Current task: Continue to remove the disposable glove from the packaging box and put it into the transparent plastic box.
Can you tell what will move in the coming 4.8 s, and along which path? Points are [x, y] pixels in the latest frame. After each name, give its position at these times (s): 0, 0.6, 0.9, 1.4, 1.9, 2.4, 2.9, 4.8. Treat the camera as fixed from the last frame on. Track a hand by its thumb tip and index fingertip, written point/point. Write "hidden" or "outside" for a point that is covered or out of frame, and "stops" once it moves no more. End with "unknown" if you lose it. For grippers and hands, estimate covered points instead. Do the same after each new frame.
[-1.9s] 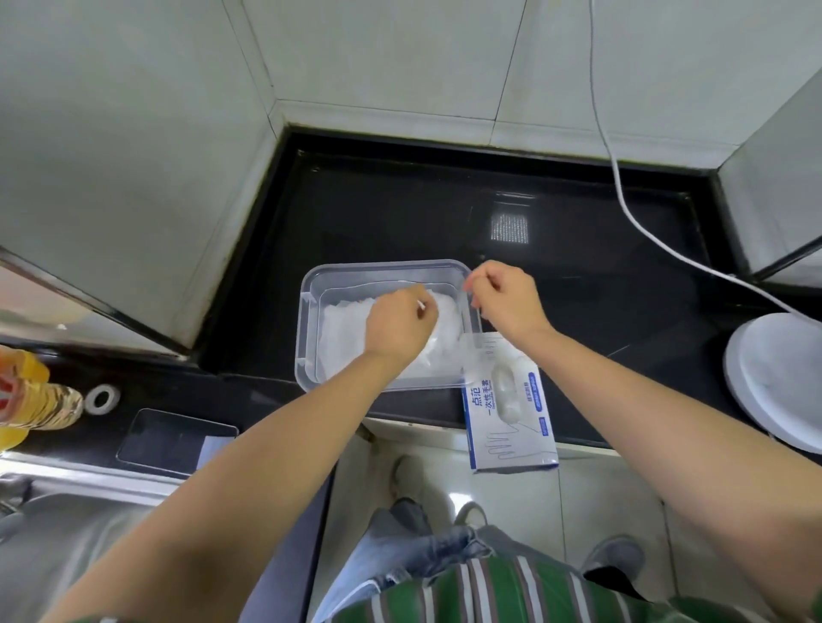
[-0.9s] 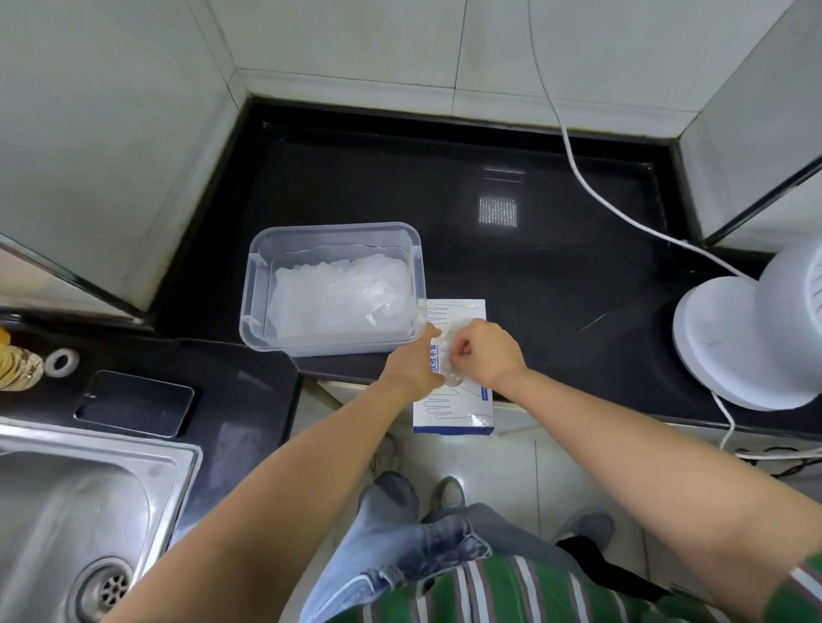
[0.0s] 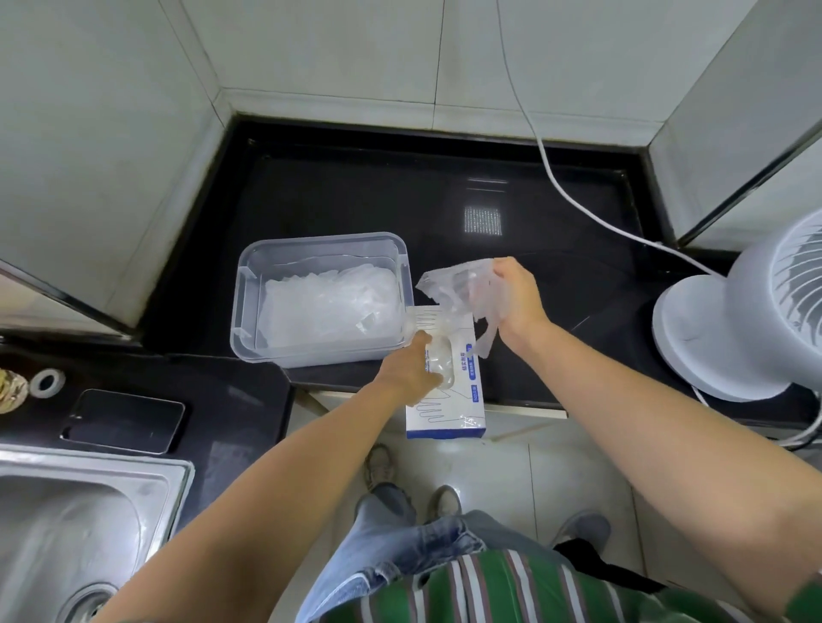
clear disposable glove: [467, 293] [435, 289] [375, 248] [341, 288] [345, 297] [344, 306] hidden hidden
left hand: [436, 374]/[430, 340] [403, 244]/[412, 264] [331, 254]/[342, 262] [300, 283]/[298, 270] [336, 314]/[335, 291] [332, 330]/[322, 292] [379, 273]/[376, 287] [433, 269]/[436, 276]
right hand: [491, 271]/[477, 272] [451, 260]/[446, 275] [426, 240]/[404, 258] [340, 288]/[333, 284] [344, 323]/[345, 299] [352, 308]/[368, 286] [425, 275]/[414, 289] [458, 281]/[453, 281]

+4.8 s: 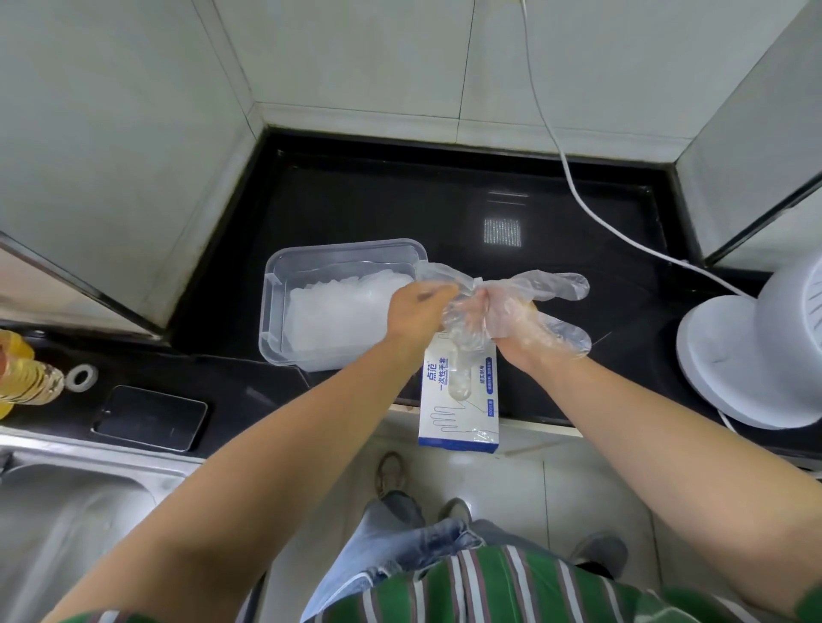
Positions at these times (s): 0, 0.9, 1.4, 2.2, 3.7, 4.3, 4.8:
clear disposable glove: [495, 306] [382, 281] [370, 308] [370, 310] hidden hidden hidden
left hand: [453, 282]/[456, 289] [334, 278]/[340, 286] [327, 279]/[318, 274] [361, 343]/[359, 303] [358, 294]/[357, 296] [445, 395]/[442, 363] [444, 401]/[445, 353]
right hand: [478, 294]/[472, 295] [430, 272]/[433, 254] [363, 283]/[348, 278] [380, 333]/[385, 339] [393, 263]/[381, 269] [466, 380]/[460, 368] [467, 356]/[460, 364]

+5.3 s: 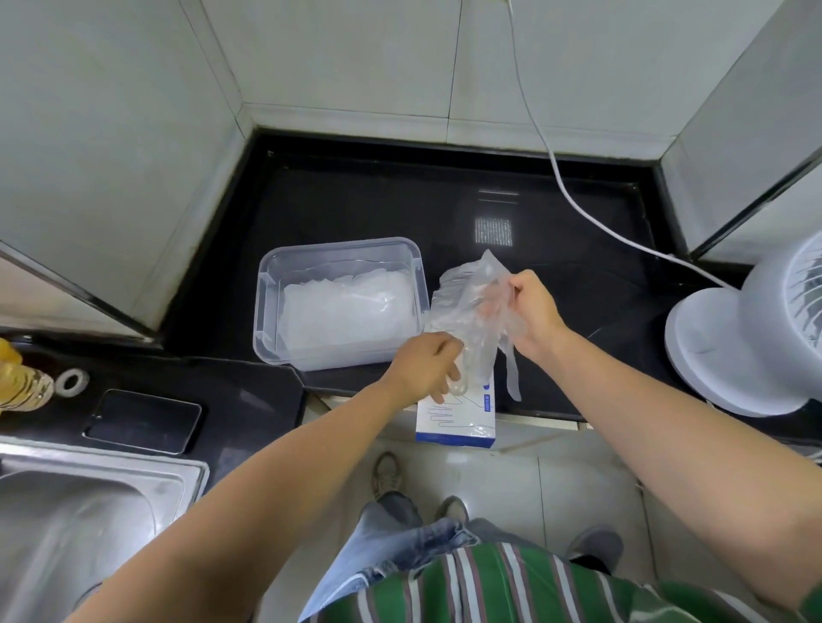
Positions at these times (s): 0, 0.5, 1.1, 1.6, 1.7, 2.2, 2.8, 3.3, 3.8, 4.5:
clear disposable glove: [473, 308] [432, 292] [369, 307] [348, 309] [354, 310] [357, 317] [357, 317] hidden hidden hidden
left hand: [455, 341]/[459, 349] [411, 273]/[409, 285] [311, 277]/[312, 290] [310, 300]/[307, 265] [308, 299]/[318, 267] [338, 348]/[341, 294] [343, 345]/[342, 295] [340, 302]/[336, 291] [470, 361]/[466, 352] [437, 395]/[432, 347]
right hand: [503, 283]/[492, 292] [445, 261]/[438, 277] [396, 200]/[374, 211] [360, 311]/[370, 279] [362, 313]/[371, 279] [364, 295]/[367, 276] [374, 307]/[396, 276] [373, 268]/[363, 271] [473, 351]/[458, 356] [458, 355]/[453, 360]

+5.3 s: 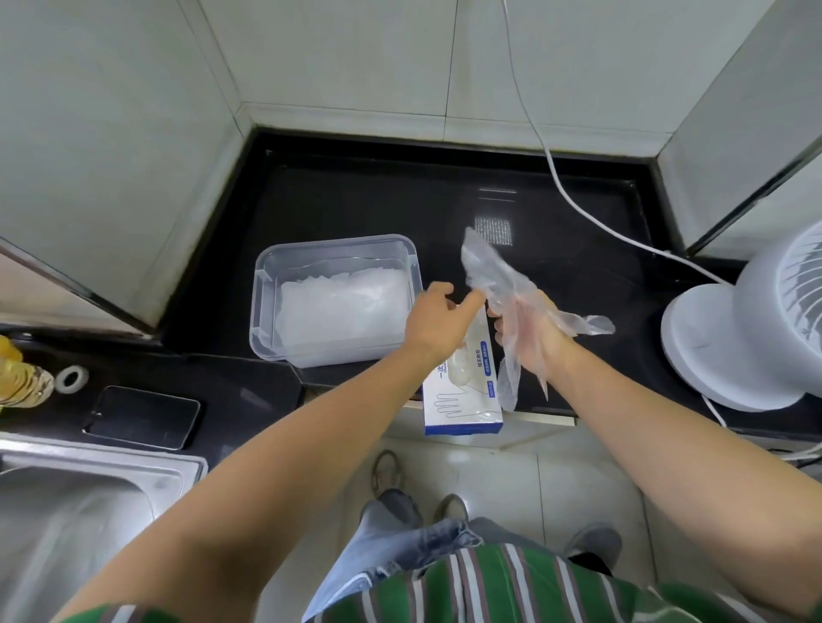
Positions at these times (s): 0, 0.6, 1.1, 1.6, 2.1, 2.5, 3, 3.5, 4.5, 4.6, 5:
clear disposable glove: [514, 306] [441, 308] [365, 303] [347, 305] [368, 302] [358, 316] [358, 316] [358, 316] hidden hidden hidden
left hand: [479, 288]/[454, 280] [409, 283]/[412, 282] [302, 264]/[312, 282] [306, 292]/[307, 276] [349, 302]/[363, 285] [328, 346]/[345, 289] [336, 353]/[343, 290] [332, 351]/[339, 291] [438, 386]/[434, 348] [439, 389]/[440, 347] [445, 392]/[442, 343]
right hand: [497, 288]/[493, 301] [452, 285]/[448, 295] [419, 213]/[406, 210] [359, 310]/[358, 285] [374, 319]/[375, 301] [359, 300]/[352, 292] [361, 317]/[360, 323] [370, 319]/[390, 285] [447, 367]/[454, 344] [452, 358]/[457, 352] [477, 299]/[474, 310]

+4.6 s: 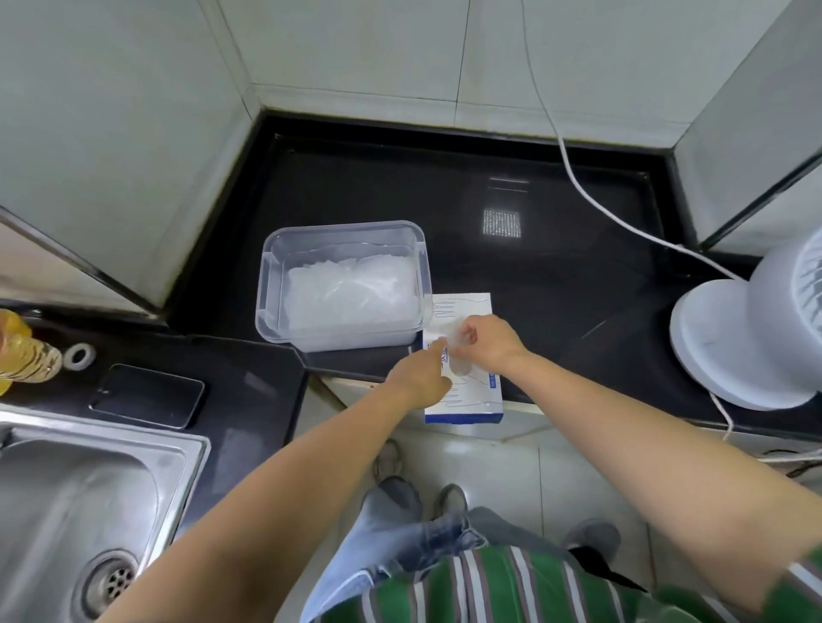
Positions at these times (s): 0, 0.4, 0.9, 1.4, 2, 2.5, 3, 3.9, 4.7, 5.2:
clear disposable glove: [459, 342] [467, 324] [486, 310] [471, 287] [366, 295] [378, 287] [357, 277] [354, 287] hidden hidden
left hand: [442, 377]/[444, 335] [448, 381]/[446, 332] [449, 381]/[446, 333] [442, 275]/[455, 282] [347, 244]/[360, 264] [321, 249]/[319, 257] [323, 286]/[315, 254] [346, 319]/[340, 281] [380, 267]/[383, 274] [431, 324]/[434, 310]
right hand: [456, 347]/[460, 341] [482, 288]/[479, 299] [496, 296]/[485, 306] [495, 259]/[483, 262] [382, 288]/[379, 271] [397, 226]/[394, 207] [362, 318]/[357, 287] [361, 291]/[366, 290] [446, 253]/[434, 266] [461, 344]/[456, 332]

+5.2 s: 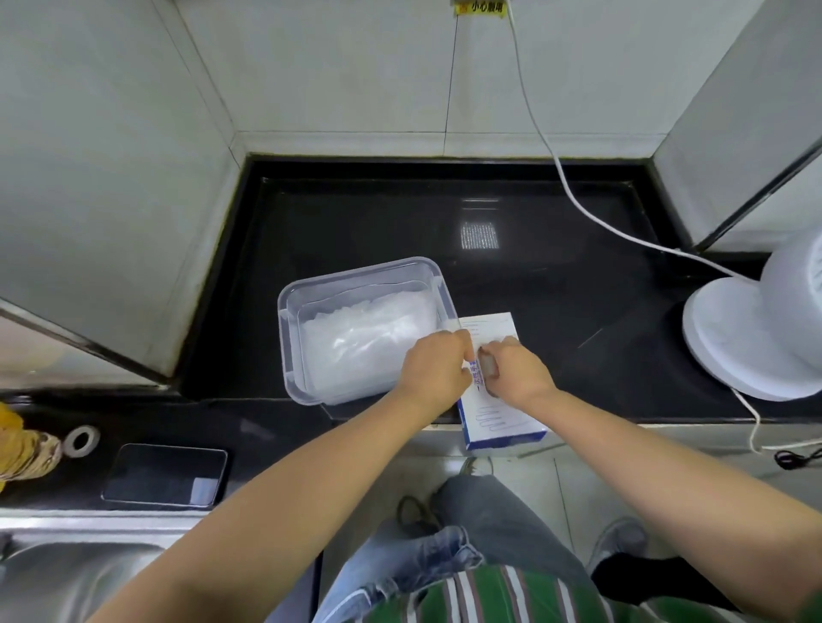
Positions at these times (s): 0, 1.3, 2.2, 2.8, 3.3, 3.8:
white and blue glove box: [496, 382] [486, 395] stops
clear disposable glove: hidden [490, 376] [459, 297] [403, 303] [394, 317] [366, 312]
left hand: [466, 360]/[465, 345] [476, 411]/[467, 352] [421, 275]/[422, 274] [349, 284]/[359, 290] [326, 285]/[336, 305] [315, 303]/[307, 297]
right hand: [491, 374]/[483, 362] [475, 353]/[490, 361] [476, 275]/[472, 306] [429, 264]/[424, 304] [458, 255]/[448, 255] [378, 334]/[363, 312]

